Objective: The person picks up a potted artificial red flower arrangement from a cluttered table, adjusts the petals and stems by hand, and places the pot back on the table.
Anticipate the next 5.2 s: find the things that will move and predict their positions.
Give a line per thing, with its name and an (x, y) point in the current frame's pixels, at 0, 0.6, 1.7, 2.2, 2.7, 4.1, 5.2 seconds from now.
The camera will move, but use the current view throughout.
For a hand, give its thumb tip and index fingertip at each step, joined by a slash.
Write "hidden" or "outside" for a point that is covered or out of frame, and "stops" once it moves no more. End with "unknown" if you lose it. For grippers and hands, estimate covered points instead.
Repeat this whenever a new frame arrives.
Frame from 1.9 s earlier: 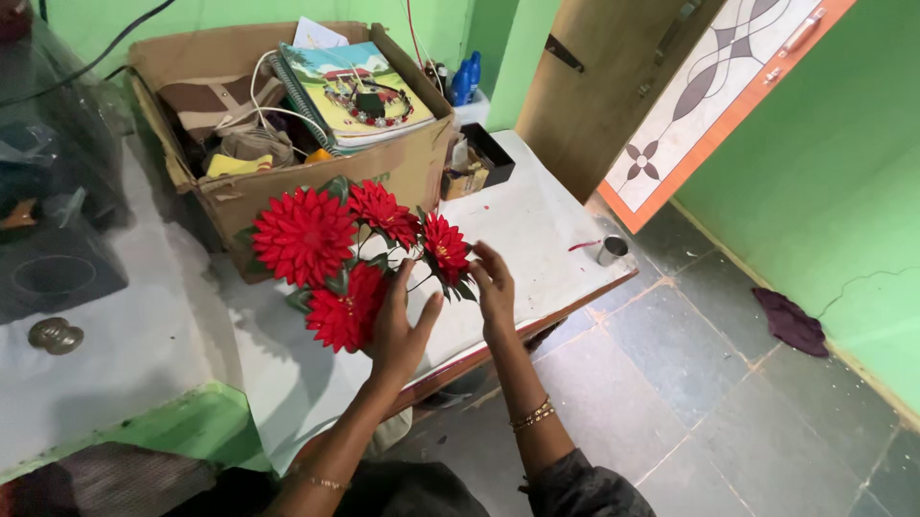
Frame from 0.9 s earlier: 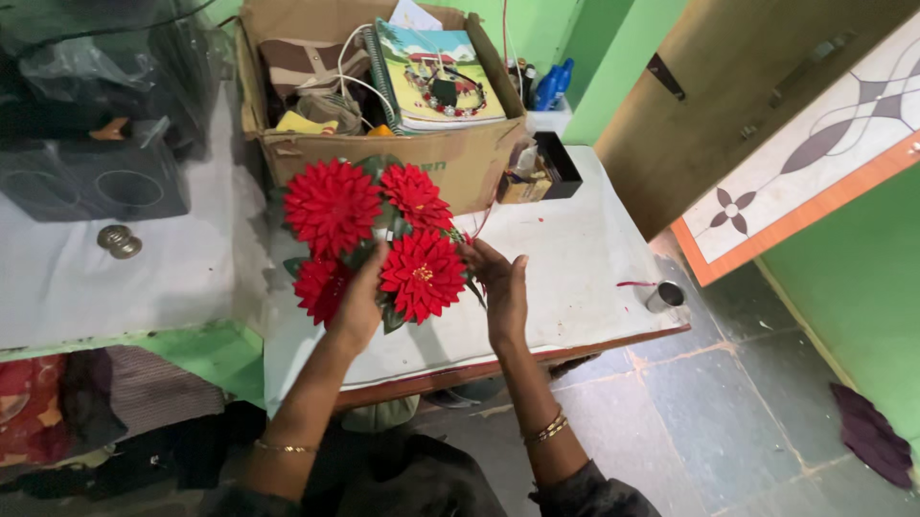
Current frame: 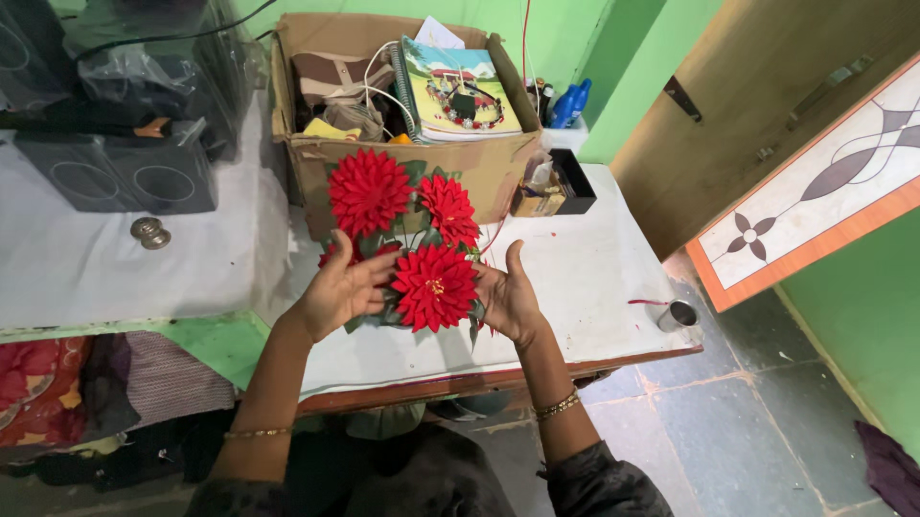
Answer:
black pot of red artificial flowers: (405, 247) (406, 249) (408, 247) (406, 249) (409, 257) (410, 273) (416, 277)
left hand: (334, 233)/(400, 257) (381, 247)/(413, 256) (422, 285)/(404, 246) (396, 287)/(380, 248) (382, 287)/(373, 260) (380, 230)/(363, 206) (394, 249)/(396, 228)
right hand: (522, 241)/(449, 264) (518, 243)/(446, 264) (514, 249)/(454, 256) (471, 274)/(459, 260) (492, 253)/(485, 238) (438, 239)/(451, 204) (428, 230)/(429, 229)

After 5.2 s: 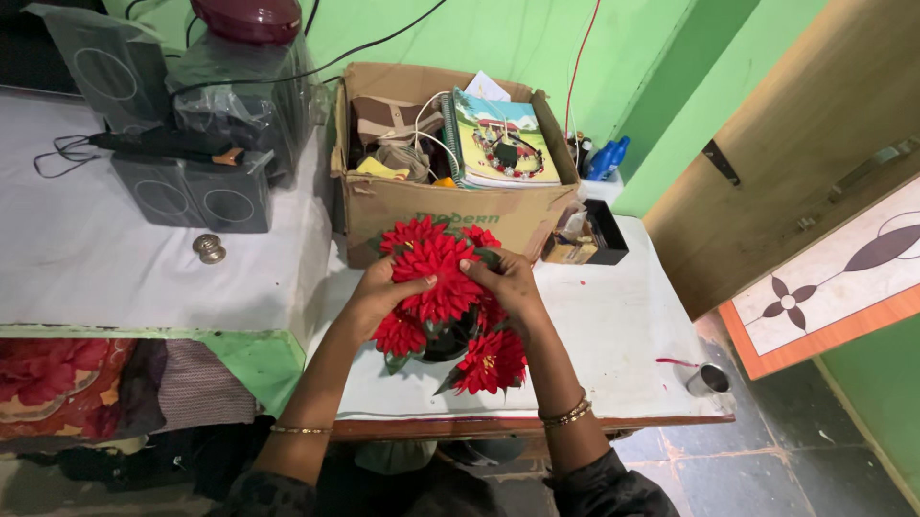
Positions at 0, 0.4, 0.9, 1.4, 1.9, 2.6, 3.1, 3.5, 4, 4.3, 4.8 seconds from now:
black pot of red artificial flowers: (447, 307) (443, 307) (442, 300) (453, 294) (447, 285) (423, 285) (415, 296) (406, 304) (408, 307) (414, 310) (427, 308)
left hand: (430, 279)/(433, 259) (432, 280)/(431, 262) (407, 264)/(403, 250) (493, 342)/(480, 283) (433, 325)/(433, 302) (366, 304)/(365, 282) (370, 309)/(369, 288) (357, 339)/(357, 312) (369, 360)/(370, 318) (380, 368)/(390, 338) (450, 370)/(431, 317)
right hand: (463, 264)/(464, 263) (479, 245)/(466, 245) (530, 272)/(525, 267) (536, 310)/(534, 305) (503, 338)/(498, 328) (469, 346)/(473, 326) (447, 361)/(443, 335) (447, 368)/(443, 349) (444, 360)/(448, 344) (449, 355)/(451, 341) (462, 359)/(459, 348)

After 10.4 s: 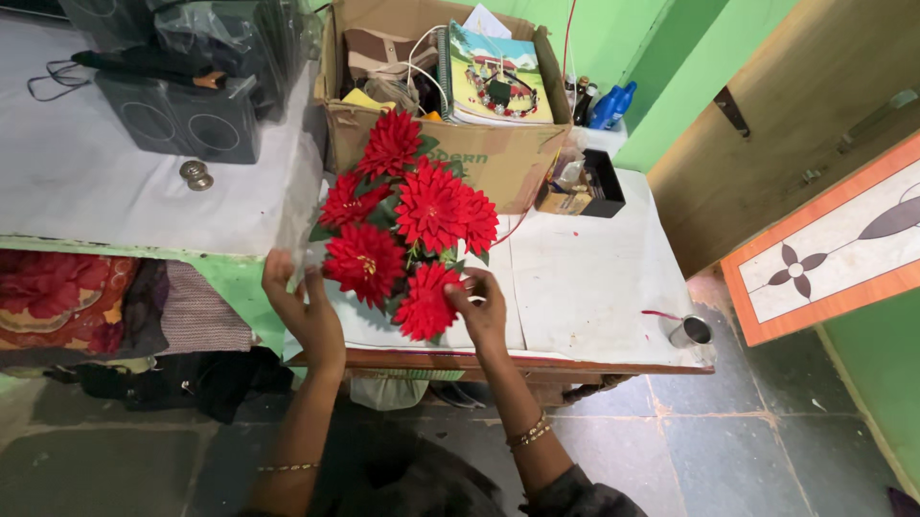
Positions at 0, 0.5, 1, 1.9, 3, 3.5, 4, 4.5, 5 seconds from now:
black pot of red artificial flowers: (404, 236) (403, 244) (411, 237) (415, 197) (382, 64) (433, 33) outside outside outside
left hand: (312, 272)/(278, 255) (305, 293)/(355, 284) (274, 271)/(341, 243) (262, 211)/(349, 193) (125, 82)/(258, 71) (155, 24)/(283, 9) (384, 91)/(360, 11) (419, 92)/(396, 29) (428, 97)/(408, 44)
right hand: (450, 287)/(463, 275) (520, 287)/(485, 284) (532, 270)/(480, 256) (550, 231)/(486, 206) (420, 173)/(431, 128) (444, 155)/(467, 121) (474, 79)/(503, 47) (509, 55)/(525, 21) (498, 52)/(508, 22)

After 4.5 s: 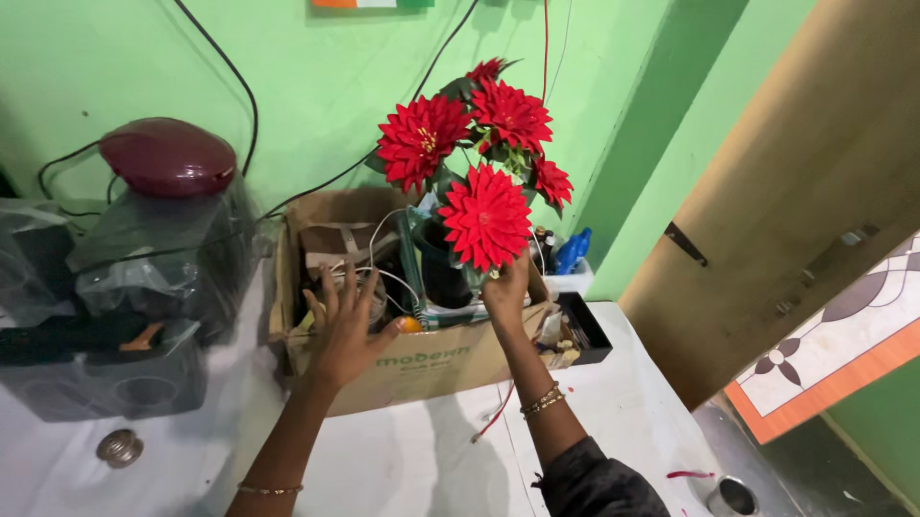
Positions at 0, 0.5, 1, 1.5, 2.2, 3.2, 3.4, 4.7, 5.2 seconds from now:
black pot of red artificial flowers: (464, 194) (451, 182) (475, 193) (445, 176) (382, 174) (438, 207) (379, 177) (90, 115) (91, 111)
left hand: (403, 324)/(372, 269) (413, 323)/(385, 277) (413, 323)/(385, 274) (413, 312)/(365, 249) (392, 323)/(310, 241) (400, 344)/(373, 256) (349, 326)/(312, 239) outside/(67, 195) outside/(85, 174)
right hand: (484, 262)/(495, 237) (470, 250)/(475, 227) (467, 262)/(482, 238) (458, 248)/(470, 235) (424, 256)/(434, 239) (461, 302)/(486, 283) (416, 280)/(441, 251) (232, 196)/(218, 180) (231, 200)/(223, 181)

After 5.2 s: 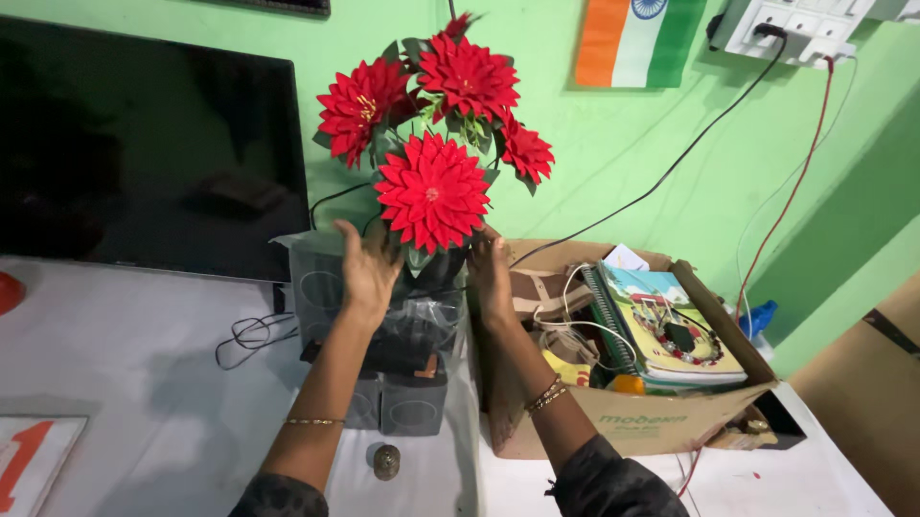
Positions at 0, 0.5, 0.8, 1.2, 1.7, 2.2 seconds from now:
black pot of red artificial flowers: (433, 161) (424, 169) (425, 183) stops
left hand: (335, 223)/(391, 207) (348, 234)/(386, 212) (319, 255)/(374, 220) (297, 292)/(349, 246) (279, 344)/(323, 295) (298, 434)/(304, 383)
right hand: (504, 241)/(480, 221) (484, 247)/(469, 226) (502, 253)/(493, 227) (526, 273)/(514, 243) (504, 325)/(496, 287) (428, 422)/(461, 373)

